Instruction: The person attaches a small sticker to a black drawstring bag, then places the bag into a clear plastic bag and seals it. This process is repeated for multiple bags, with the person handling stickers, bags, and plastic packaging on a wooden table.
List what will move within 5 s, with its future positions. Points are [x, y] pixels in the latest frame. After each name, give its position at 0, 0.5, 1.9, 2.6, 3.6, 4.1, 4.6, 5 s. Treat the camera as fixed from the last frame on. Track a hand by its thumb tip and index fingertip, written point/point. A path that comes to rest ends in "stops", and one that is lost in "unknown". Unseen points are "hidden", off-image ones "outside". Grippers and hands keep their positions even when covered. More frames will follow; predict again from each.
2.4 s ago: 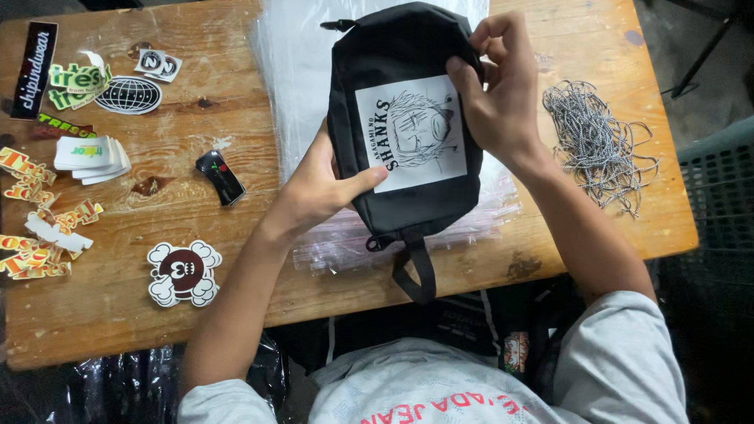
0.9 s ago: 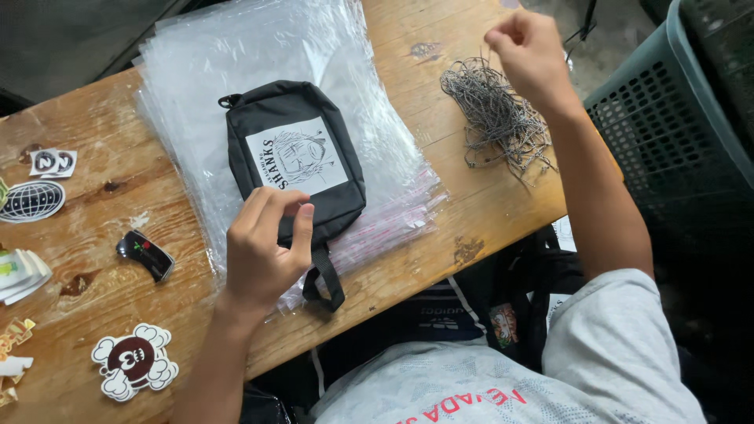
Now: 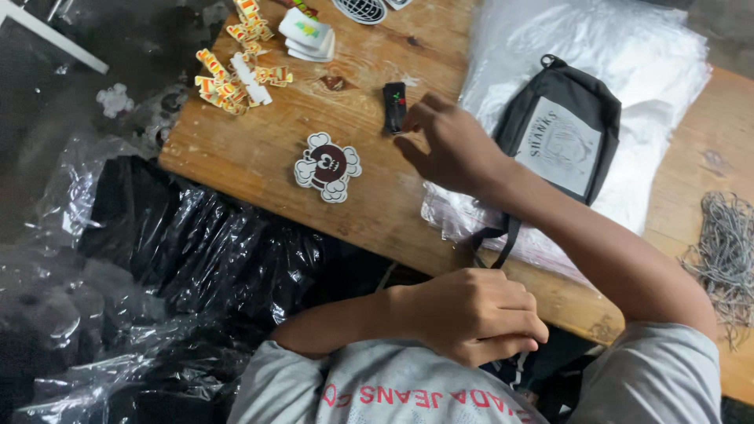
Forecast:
skull and crossbones tag: [328, 166] [324, 160] [601, 169] [591, 167] [698, 207] [583, 248] [556, 243] [559, 212]
silver ball chain: hidden hidden [607, 179] [599, 173] [725, 220] [656, 205] [593, 191] [548, 181]
left hand: [533, 347]/[540, 341] [500, 321]/[506, 317] [573, 172]/[614, 158] [571, 164]/[611, 152] [502, 207]/[539, 217] [540, 182]/[528, 186] [542, 188]/[542, 201] [567, 152]/[563, 168]
right hand: [396, 141]/[405, 133] [326, 150]/[340, 145] [603, 180]/[607, 183] [608, 183]/[601, 169] outside [564, 215]/[570, 212] [546, 208]/[555, 209] [604, 195]/[594, 190]

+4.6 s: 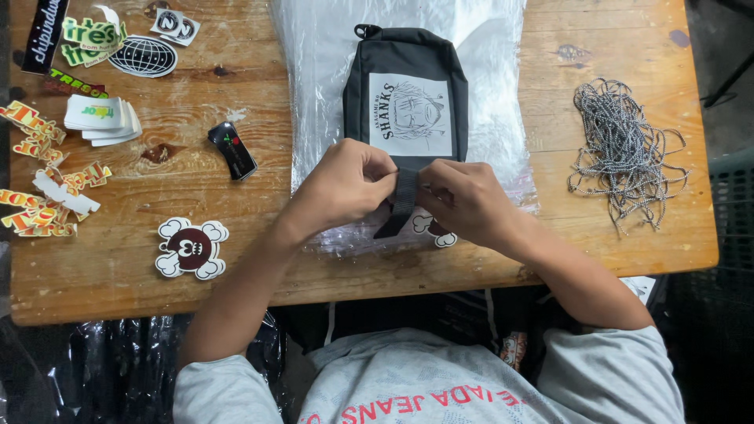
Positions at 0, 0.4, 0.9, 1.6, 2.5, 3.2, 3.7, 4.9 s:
skull and crossbones tag: [436, 224] [413, 201] [415, 199] [417, 200] [415, 203] [415, 205] stops
silver ball chain: [437, 165] [392, 173] [432, 161] [428, 150] [424, 159] [422, 159] [426, 167] [424, 165]
left hand: [396, 178]/[404, 190] [390, 141]/[395, 158] [410, 159]/[420, 150] [416, 154]/[427, 148] [417, 157]/[415, 150] [416, 167]/[424, 171] [419, 167]/[429, 171] [420, 162]/[419, 172]
right hand: [416, 190]/[421, 190] [453, 160]/[443, 159] [439, 141]/[433, 142] [433, 146]/[429, 133] [433, 155]/[423, 151] [428, 160]/[421, 164] [424, 168]/[426, 173] [429, 160]/[429, 169]

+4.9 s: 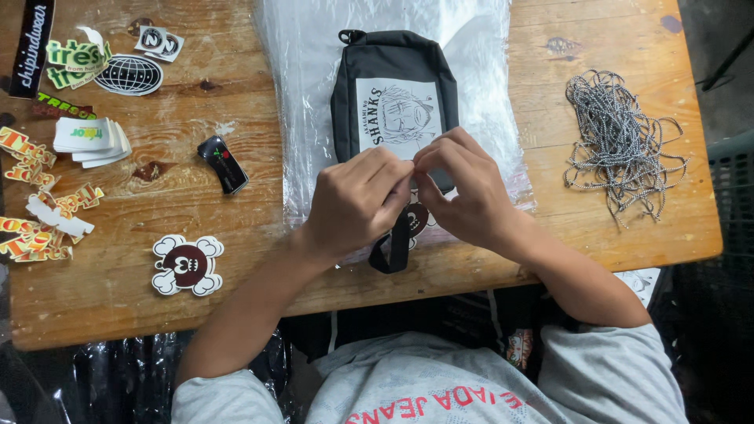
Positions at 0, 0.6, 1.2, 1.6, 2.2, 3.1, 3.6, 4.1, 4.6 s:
black pouch with Shanks print: [395, 114] [395, 114] [395, 114] [395, 114] [395, 114] [396, 124] [409, 106] [496, 166] [522, 212]
skull and crossbones tag: [410, 217] [409, 216] [413, 213] [412, 213] [414, 207] [412, 137] [427, 125] [508, 183] [532, 225]
silver ball chain: [413, 171] [410, 183] [414, 166] [414, 162] [403, 169] [389, 177] [419, 179] [511, 244] [546, 271]
left hand: [409, 168]/[408, 178] [404, 167]/[412, 177] [407, 165]/[413, 176] [410, 163]/[413, 173] [407, 163]/[410, 174] [352, 124]/[334, 122] [375, 112]/[339, 93] [501, 182]/[459, 185] [373, 190]/[370, 170]
right hand: [419, 165]/[419, 174] [422, 166]/[412, 170] [433, 158]/[425, 164] [423, 159]/[422, 162] [430, 155]/[426, 157] [415, 92]/[423, 74] [465, 124]/[480, 107] [525, 238]/[539, 201] [567, 248]/[562, 240]

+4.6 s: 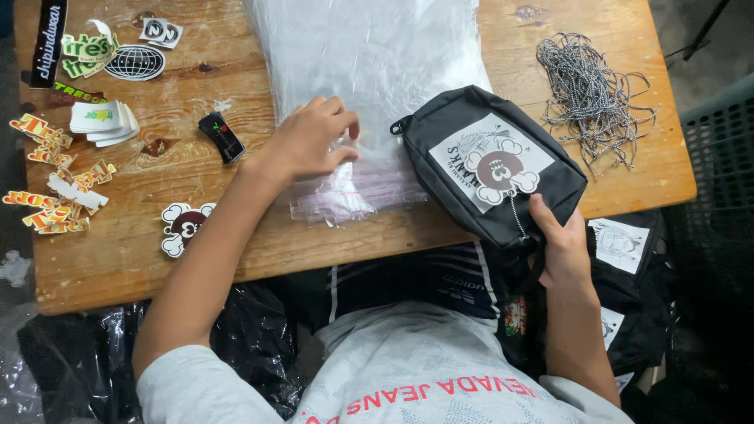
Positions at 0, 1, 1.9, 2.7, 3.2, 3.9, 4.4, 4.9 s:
black pouch with Shanks print: [495, 165] [457, 140] [424, 47] [419, 56] stops
skull and crossbones tag: [501, 171] [465, 139] [423, 49] [426, 60] stops
silver ball chain: [518, 216] [476, 183] [414, 86] hidden hidden hidden hidden [424, 105]
clear plastic bag: [371, 85] [378, 90] [389, 76] [378, 78] [378, 78] [378, 78] [378, 78] [386, 81]
small black sticker with cherry print: [220, 138] [220, 138] [220, 138] [220, 138] [220, 138] [209, 136] [373, 100] [459, 208]
left hand: [356, 155]/[352, 136] [409, 131]/[402, 140] [400, 194]/[387, 165] [386, 174]/[385, 128] [367, 173]/[368, 138] [298, 246]/[314, 241] [403, 202]/[392, 151] [398, 191]/[396, 169]
right hand: [535, 190]/[532, 186] [507, 163]/[494, 156] [439, 89]/[444, 83] [449, 137]/[465, 97] [388, 118]/[400, 61] [233, 153]/[235, 154] [363, 99]/[360, 90] [487, 221]/[477, 214]

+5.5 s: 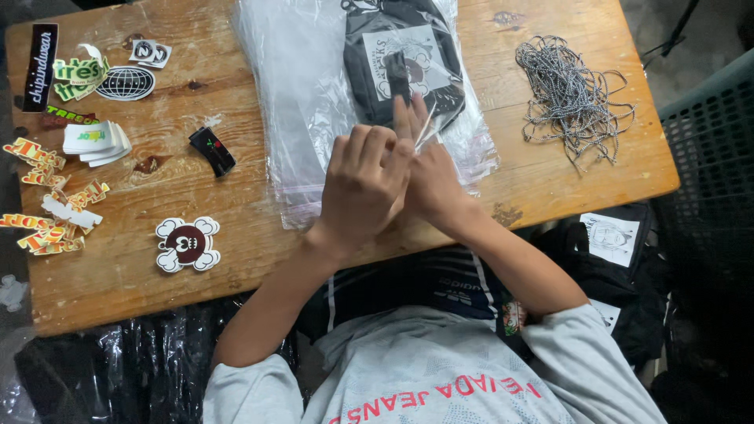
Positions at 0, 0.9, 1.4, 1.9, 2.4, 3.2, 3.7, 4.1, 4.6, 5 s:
black pouch with Shanks print: [404, 64] [404, 64] [404, 64] [404, 64] [402, 74] [413, 41] [290, 257] [255, 352] [221, 356] [225, 347]
clear plastic bag: [368, 88] [374, 98] [369, 94] [359, 77] [358, 79] [401, 48] [276, 246] [223, 351] [198, 362] [208, 354]
small black sticker with cherry print: [398, 75] [410, 50] [410, 50] [410, 50] [410, 48] hidden hidden hidden hidden hidden
left hand: [409, 150]/[400, 154] [332, 226]/[344, 191] [327, 205]/[349, 180] [302, 123]/[297, 112] [367, 155]/[392, 122] [392, 97]/[389, 33] [218, 308]/[178, 282] [240, 381]/[213, 400] [232, 369]/outside [250, 347]/[228, 361]
right hand: [395, 142]/[398, 104] [505, 206]/[501, 188] [498, 152]/[467, 138] [456, 81]/[453, 113] [456, 82]/[461, 109] [423, 68]/[432, 56] [353, 224]/[337, 186] [258, 338]/[253, 326] [217, 303]/[219, 294] [211, 316]/[201, 301]

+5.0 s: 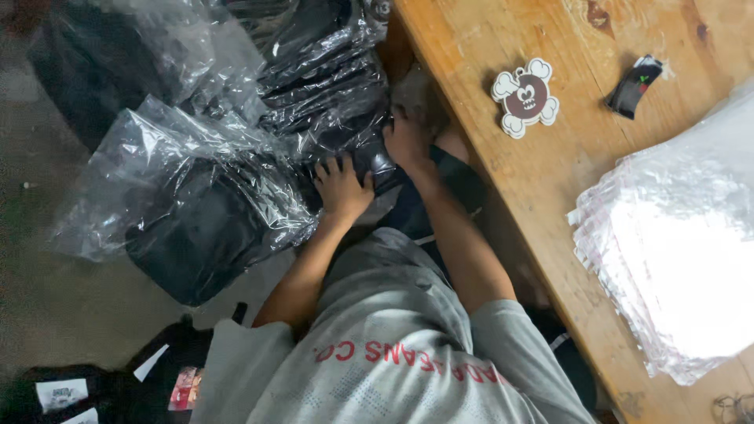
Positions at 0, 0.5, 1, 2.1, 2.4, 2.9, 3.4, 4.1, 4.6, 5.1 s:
silver ball chain: hidden hidden hidden hidden hidden hidden outside outside outside [637, 183]
left hand: [369, 175]/[344, 155] [457, 216]/[450, 203] outside outside outside outside outside outside [709, 367]/[717, 367] [636, 376]/[645, 381]
right hand: [388, 123]/[395, 104] [481, 267]/[482, 252] outside outside outside outside outside outside outside [516, 148]/[568, 126]

